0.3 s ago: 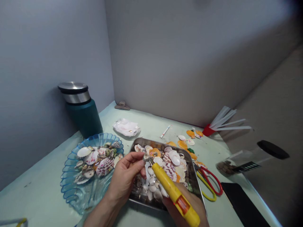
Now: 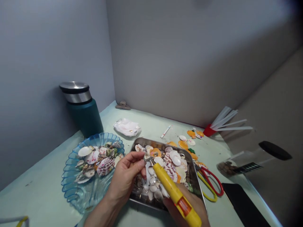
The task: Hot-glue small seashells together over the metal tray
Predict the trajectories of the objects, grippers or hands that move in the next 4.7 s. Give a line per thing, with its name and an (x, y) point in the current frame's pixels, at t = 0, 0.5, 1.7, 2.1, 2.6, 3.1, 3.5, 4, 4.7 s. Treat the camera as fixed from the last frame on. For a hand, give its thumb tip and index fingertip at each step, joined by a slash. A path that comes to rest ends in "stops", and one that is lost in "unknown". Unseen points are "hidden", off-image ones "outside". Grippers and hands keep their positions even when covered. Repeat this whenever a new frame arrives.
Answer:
yellow hot glue gun: (176, 195) (175, 199) (183, 175) (184, 176) (184, 177) (183, 179) (185, 178) (185, 179) (181, 180)
left hand: (147, 161)/(145, 156) (147, 162)/(146, 157) (149, 161)/(151, 158) (148, 160)/(148, 158) stops
right hand: (167, 199)/(164, 186) (166, 202)/(162, 188) (176, 186)/(179, 208) (175, 186)/(168, 188) (176, 189)/(170, 190) (173, 190)/(168, 190) (175, 189)/(169, 186) (174, 190)/(169, 184) (171, 193)/(169, 188)

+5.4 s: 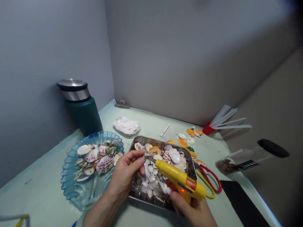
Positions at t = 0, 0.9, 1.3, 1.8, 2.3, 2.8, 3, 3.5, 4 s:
yellow hot glue gun: (180, 178) (179, 182) (179, 180) (180, 181) (177, 188) (178, 185) (180, 180) (183, 177) (183, 175)
left hand: (147, 158)/(145, 154) (148, 158)/(147, 156) (147, 158)/(148, 155) (147, 157)/(148, 155) (148, 158)/(147, 156) (148, 159)/(147, 157) (149, 160)/(148, 157) stops
right hand: (170, 190)/(169, 188) (170, 193)/(172, 182) (169, 191)/(170, 180) (170, 192)/(171, 180) (164, 194)/(163, 186) (166, 196)/(166, 187) (169, 191)/(170, 180) (173, 187)/(169, 185) (173, 186)/(171, 191)

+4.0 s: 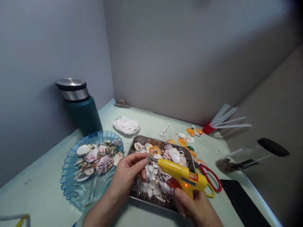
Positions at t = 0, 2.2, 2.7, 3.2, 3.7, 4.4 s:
yellow hot glue gun: (183, 175) hidden (179, 182) (178, 184) (177, 186) hidden
left hand: (148, 159)/(150, 157) (147, 159)/(149, 155) (147, 159)/(148, 154) (147, 159)/(148, 155) (146, 158)/(147, 154) (145, 157)/(143, 152)

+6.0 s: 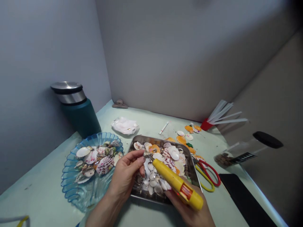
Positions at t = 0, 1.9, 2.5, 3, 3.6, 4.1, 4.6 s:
yellow hot glue gun: (177, 183) (180, 172) (180, 171) (180, 171) (180, 173) (179, 176) (181, 176)
right hand: (167, 190)/(165, 186) (172, 184)/(168, 177) (172, 182)/(169, 185) (172, 182)/(168, 179) (171, 184)/(168, 178) (168, 186)/(167, 177) (170, 187)/(168, 178)

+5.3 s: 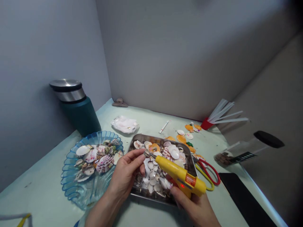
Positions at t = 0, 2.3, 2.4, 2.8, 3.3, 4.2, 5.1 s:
yellow hot glue gun: (181, 175) hidden hidden hidden (182, 178) (182, 178) (168, 172)

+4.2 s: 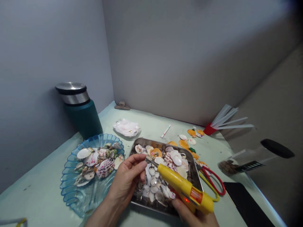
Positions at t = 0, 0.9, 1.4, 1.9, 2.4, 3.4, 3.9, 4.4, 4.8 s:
yellow hot glue gun: (185, 187) (170, 179) (157, 182) stops
small gray seashell cluster: (147, 160) (144, 157) (150, 162) (153, 164) (153, 165) (154, 165) (153, 165) (152, 164) (151, 163)
left hand: (148, 162)/(146, 158) (144, 159)/(144, 155) (149, 166)/(150, 160) (152, 167)/(153, 164) (152, 168)/(154, 165) (152, 167)/(154, 163) (152, 167)/(154, 163) (151, 166)/(152, 162) (151, 166)/(151, 161)
right hand: (174, 199)/(175, 186) (174, 189)/(169, 172) (170, 172)/(164, 170) (161, 169)/(156, 171) (161, 169)/(159, 173) (160, 167)/(157, 171) (160, 166)/(153, 168) (162, 164)/(156, 164) (159, 165)/(157, 170)

